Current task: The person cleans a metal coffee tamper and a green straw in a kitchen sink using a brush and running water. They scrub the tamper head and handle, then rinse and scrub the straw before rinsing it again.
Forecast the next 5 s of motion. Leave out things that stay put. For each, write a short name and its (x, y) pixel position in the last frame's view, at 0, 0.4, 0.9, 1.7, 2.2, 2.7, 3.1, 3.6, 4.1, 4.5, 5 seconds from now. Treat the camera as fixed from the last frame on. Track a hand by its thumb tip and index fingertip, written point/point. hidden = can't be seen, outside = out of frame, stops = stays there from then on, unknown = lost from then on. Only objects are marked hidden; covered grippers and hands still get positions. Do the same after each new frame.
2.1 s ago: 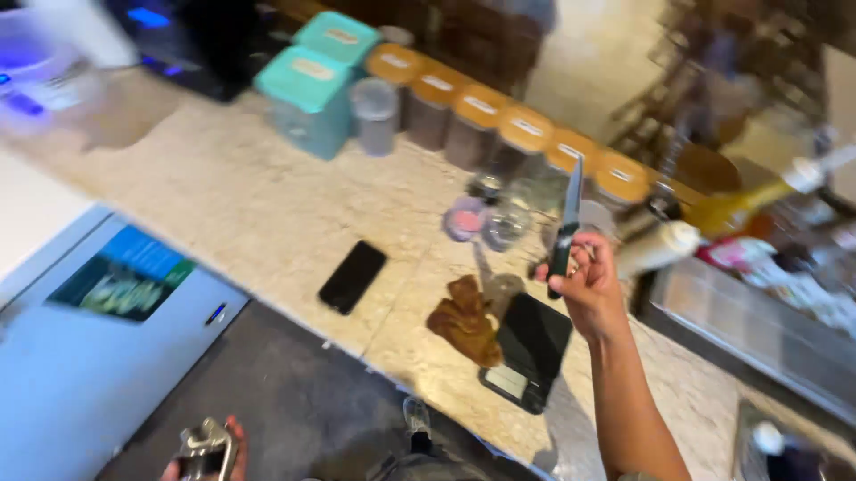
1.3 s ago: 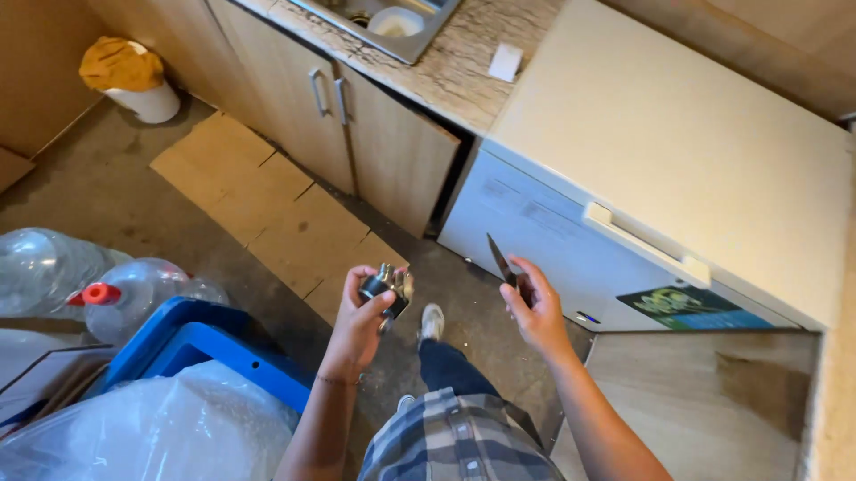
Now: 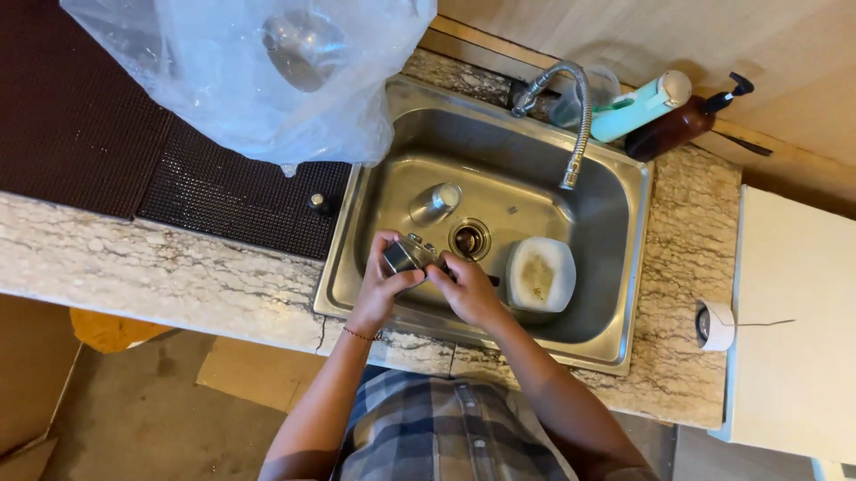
small knife with dark green handle: (444, 266) (431, 255) (439, 241) (437, 268) (461, 232) (462, 240) (453, 224) (439, 248) (455, 247) (530, 209) (457, 265)
black and steel tamper-like head: (407, 255) (394, 248) (393, 252) (399, 266) (404, 259) (407, 261) (402, 244) (399, 241) (416, 233) (394, 253) (412, 277)
left hand: (418, 274)/(397, 249) (417, 258)/(392, 237) (417, 261)/(385, 237) (428, 275)/(389, 249) (434, 267)/(399, 242) (435, 266)/(407, 245) (426, 249)/(390, 225) (423, 252)/(388, 226) (449, 246)/(415, 220) (432, 272)/(388, 244) (443, 296)/(402, 260)
right hand: (427, 270)/(438, 284) (414, 257)/(430, 269) (432, 250)/(439, 272) (421, 269)/(435, 279) (433, 252)/(444, 246) (437, 247)/(437, 247) (435, 240)/(439, 243) (422, 250)/(428, 260) (453, 253)/(449, 270) (525, 224)/(514, 253) (437, 277)/(444, 262)

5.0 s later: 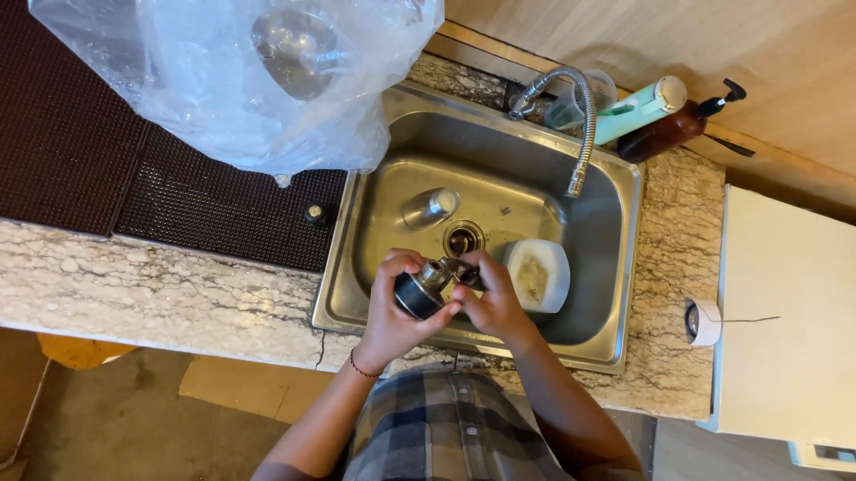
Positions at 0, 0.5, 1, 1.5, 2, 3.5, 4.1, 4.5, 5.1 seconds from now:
small knife with dark green handle: (468, 275) (559, 268) (457, 256) (477, 258) (454, 269) (535, 249) (567, 243) (625, 301) outside
black and steel tamper-like head: (424, 290) (341, 241) (407, 286) (322, 269) (379, 263) (395, 241) (412, 244) (445, 267) (628, 384)
left hand: (457, 308)/(414, 273) (389, 256)/(345, 241) (434, 290)/(403, 271) (353, 268)/(310, 253) (404, 264)/(375, 253) (396, 257)/(398, 237) (411, 257)/(403, 236) (444, 266)/(430, 245) (652, 431)/(651, 433)
right hand: (449, 289)/(454, 272) (518, 279)/(517, 287) (431, 270)/(430, 269) (446, 269)/(444, 259) (458, 285)/(462, 277) (538, 267)/(535, 246) (571, 256)/(574, 240) (634, 302)/(637, 286) outside

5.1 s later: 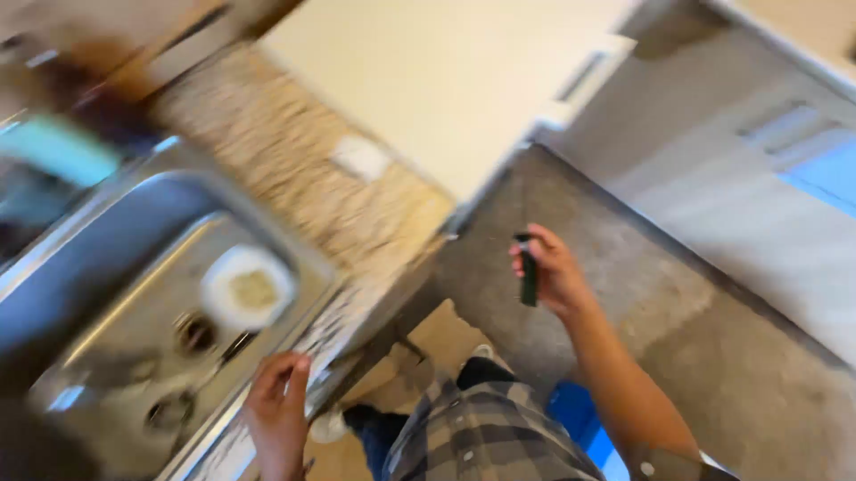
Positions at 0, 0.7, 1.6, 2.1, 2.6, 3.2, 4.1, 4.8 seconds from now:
small knife with dark green handle: (524, 254) outside outside outside hidden hidden hidden hidden
soapy yellow sponge: (251, 289) (251, 289) (251, 289) (251, 289) (251, 289) (251, 289) (249, 300) (229, 296)
left hand: (308, 365)/(310, 366) (693, 175)/(690, 177) unknown
right hand: (535, 252)/(533, 235) outside outside outside outside (712, 143)/(695, 145) (236, 303)/(240, 292) (238, 303)/(219, 281)

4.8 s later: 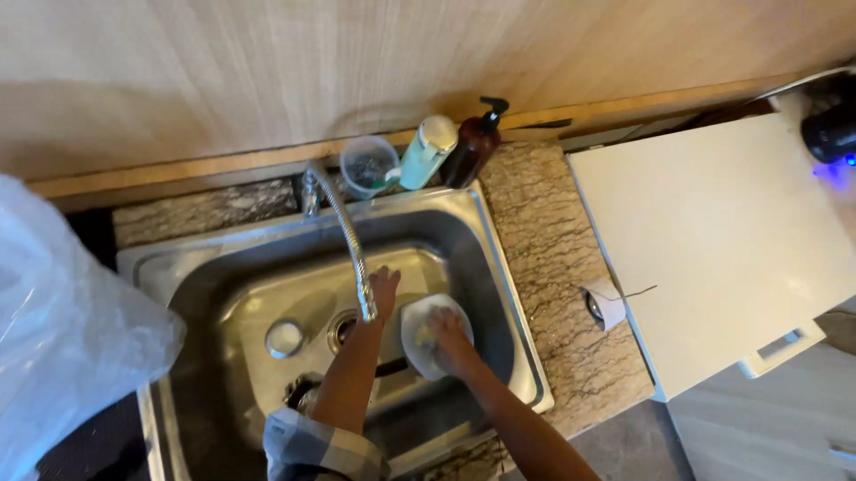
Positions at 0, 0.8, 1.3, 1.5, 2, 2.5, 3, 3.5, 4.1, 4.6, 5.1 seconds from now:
small metal spring-like part: hidden (410, 326) hidden hidden hidden (348, 356) (356, 356) (362, 355) (353, 381) (363, 379) (364, 372)
green toothbrush: (384, 180) (384, 180) (384, 180) (384, 180) (403, 177) (422, 268) (434, 324) (400, 336) (399, 329) (405, 333) (406, 334)
soapy yellow sponge: (428, 334) (421, 308) (428, 335) (424, 358) (429, 362) stops
left hand: (397, 272)/(388, 270) (412, 323)/(411, 321) (406, 329)/(405, 319) (385, 332)/(389, 325) (349, 343)/(356, 338) (346, 353)/(354, 347) (359, 360)/(361, 338) (374, 361)/(366, 344) (376, 376)/(375, 356) (369, 382)/(374, 357) (366, 370)/(371, 343)
right hand: (434, 347)/(428, 316) (423, 305)/(410, 312) (426, 323)/(425, 318) (419, 328)/(421, 319) (411, 180)/(413, 171) (417, 333)/(422, 326) (437, 331)/(431, 324) (396, 351)/(391, 344) (396, 349)/(389, 355) (396, 347)/(393, 350) (397, 344)/(390, 345)

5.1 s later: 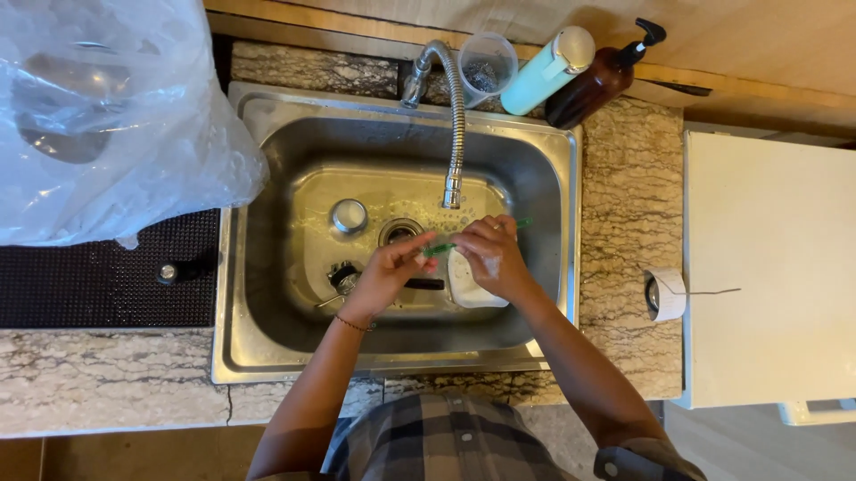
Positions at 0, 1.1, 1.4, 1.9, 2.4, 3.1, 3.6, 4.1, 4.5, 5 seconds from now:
small metal spring-like part: (420, 257) (410, 252) (409, 252) (407, 253) (413, 237) (414, 234) (410, 226) (423, 228) (407, 227) (391, 87)
green toothbrush: (465, 240) (467, 244) (469, 242) (465, 239) (462, 240) (435, 248) (445, 251) (449, 241) (460, 226) (483, 259)
left hand: (422, 255)/(434, 233) (415, 256)/(431, 224) (415, 257)/(436, 227) (417, 256)/(431, 219) (423, 247)/(421, 220) (420, 234)/(417, 228) (406, 223)/(407, 215) (429, 231)/(423, 217) (405, 226)/(411, 210) (394, 92)/(394, 80)
right hand: (457, 244)/(450, 243) (446, 250)/(441, 251) (444, 250)/(437, 252) (449, 248)/(443, 251) (465, 241)/(457, 244) (438, 249)/(427, 246) (448, 254)/(438, 254) (452, 249)/(444, 249) (460, 238)/(455, 243) (485, 267)/(481, 276)

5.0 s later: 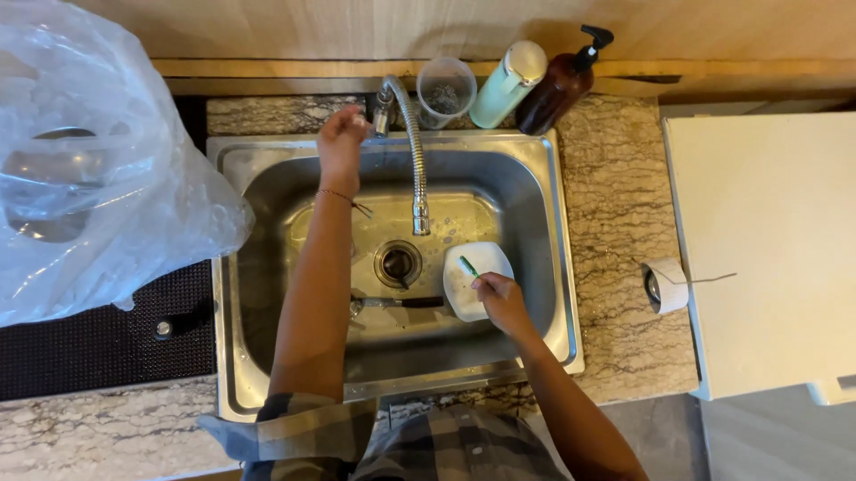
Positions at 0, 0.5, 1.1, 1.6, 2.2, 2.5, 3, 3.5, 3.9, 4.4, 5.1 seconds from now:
small metal spring-like part: (360, 120) (405, 244) (397, 247) (405, 244) (412, 241) (414, 244) (373, 260) (360, 261) (362, 258) (344, 264) (362, 268)
green toothbrush: (475, 273) (454, 261) (417, 271) (424, 265) (476, 273) (470, 267) (470, 277) (469, 291) (469, 306) stops
chrome faucet handle: (370, 120) (355, 128) stops
left hand: (363, 125)/(363, 113) (411, 242)/(406, 236) (396, 233)/(394, 231) (393, 231)/(407, 220) (408, 249)/(418, 225) (415, 252)/(416, 227) (382, 262)/(375, 246) (367, 267)/(362, 254) (367, 265)/(363, 253) (353, 268)/(348, 256) (365, 273)/(361, 262)
right hand: (476, 281)/(474, 290) (457, 269)/(453, 275) (419, 267)/(411, 279) (427, 268)/(419, 278) (484, 284)/(481, 279) (471, 270)/(466, 260) (367, 211)/(338, 199) (388, 208)/(359, 199) (423, 228)/(389, 236) (386, 224)/(352, 230) (412, 241)/(401, 249)

